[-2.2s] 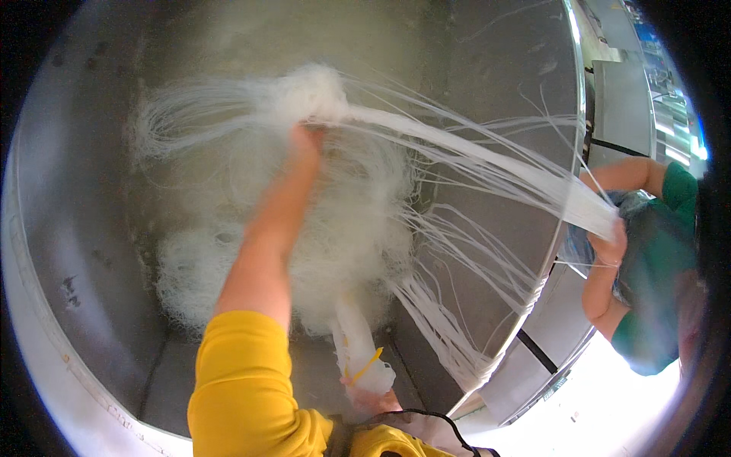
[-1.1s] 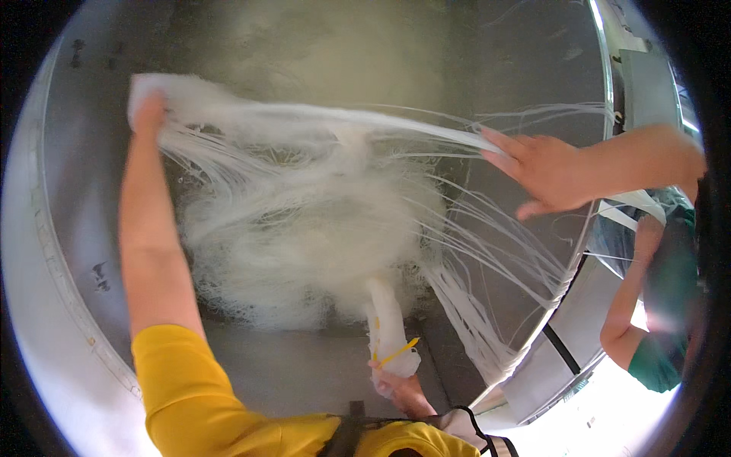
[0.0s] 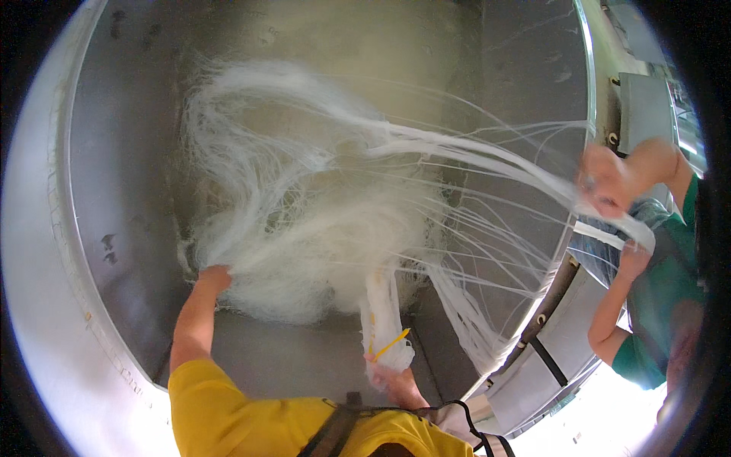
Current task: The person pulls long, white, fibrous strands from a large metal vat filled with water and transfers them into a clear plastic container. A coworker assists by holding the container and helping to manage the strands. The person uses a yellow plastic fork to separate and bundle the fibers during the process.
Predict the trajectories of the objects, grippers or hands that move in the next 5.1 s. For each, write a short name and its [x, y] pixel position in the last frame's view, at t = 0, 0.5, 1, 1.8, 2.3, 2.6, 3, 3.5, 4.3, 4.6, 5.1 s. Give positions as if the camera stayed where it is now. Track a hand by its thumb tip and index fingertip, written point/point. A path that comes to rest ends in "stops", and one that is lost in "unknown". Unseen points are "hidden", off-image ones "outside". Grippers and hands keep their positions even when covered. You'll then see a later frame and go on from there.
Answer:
thick bundle of white strands: [384, 326] [389, 351] [427, 426] [433, 425] outside outside [635, 409] [424, 427] [317, 424] [208, 375] [212, 344]
yellow plastic tie: [388, 346] [387, 359] [449, 394] [189, 367] [176, 358] stops
left hand: [226, 279]/[225, 271] [292, 322]/[293, 310] [382, 410]/[389, 396] [161, 421]/[164, 419] [193, 396]/[203, 392] [217, 387]/[219, 380] outside/[367, 445] [321, 368]/[313, 354] [285, 402]/[313, 413] [164, 407]/[169, 412] [208, 385]/[195, 374]
right hand: [373, 365]/[371, 353] [381, 393]/[381, 374] [419, 451]/[417, 435] [442, 439]/[446, 420] outside unknown

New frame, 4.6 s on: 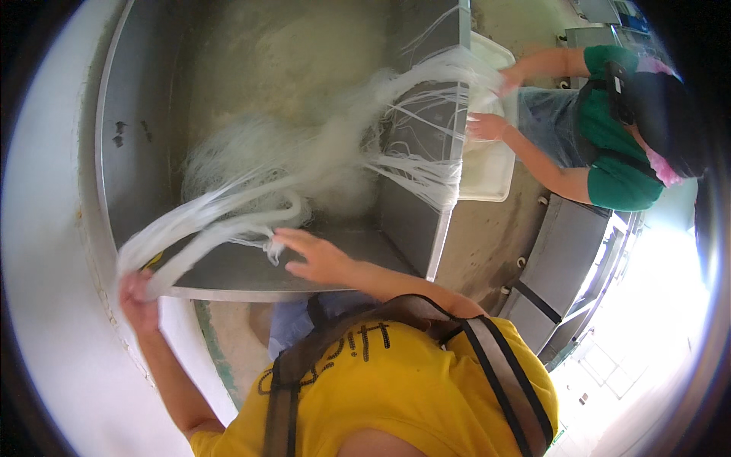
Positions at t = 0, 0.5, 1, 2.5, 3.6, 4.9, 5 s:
thick bundle of white strands: [177, 240] [187, 240] [200, 245] [199, 244] [200, 239] [332, 269] [343, 275]
loose tangle of white strands: [268, 160] [268, 160] [282, 147] [298, 154] stops
flat hank of white strands: [428, 181] [428, 181] [428, 181] [428, 181] [428, 181] [428, 181] [426, 155]
left hand: [127, 279]/[130, 284] [178, 283]/[167, 272] [186, 286]/[177, 283] [186, 283]/[178, 277] [185, 273]/[179, 253] [307, 314]/[279, 292] [318, 331]/[290, 309]
right hand: [294, 266]/[279, 237] [354, 166]/[361, 164] [358, 82]/[365, 92] [355, 210]/[359, 196] [424, 216]/[434, 199] [420, 163]/[443, 134] [414, 168]/[424, 140]

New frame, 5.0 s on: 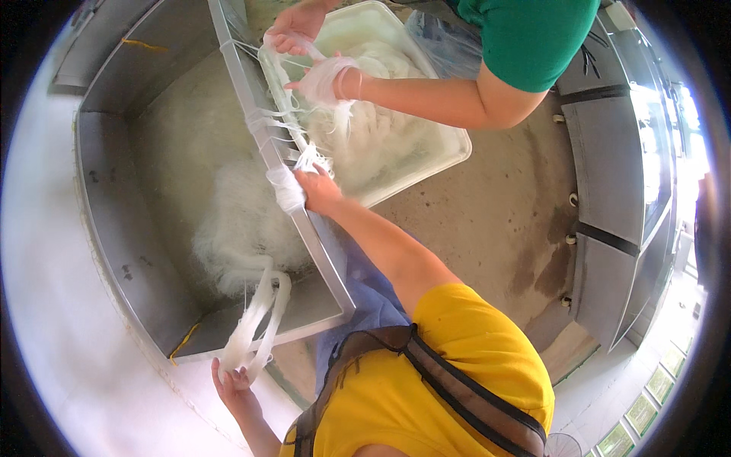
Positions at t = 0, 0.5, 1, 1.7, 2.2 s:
thick bundle of white strands: [254, 326] [259, 333] [254, 344] [248, 347] [244, 324]
flat hank of white strands: [290, 185] [341, 214] [350, 155] [353, 87] [353, 87]
left hand: [224, 372]/[216, 358] [235, 377]/[227, 365] [240, 388]/[235, 377] [239, 386]/[233, 374] [237, 344]/[229, 339]
right hand: [304, 198]/[291, 168] [387, 206]/[373, 187] [422, 131]/[417, 117] [411, 189]/[414, 174] [310, 254]/[302, 244]

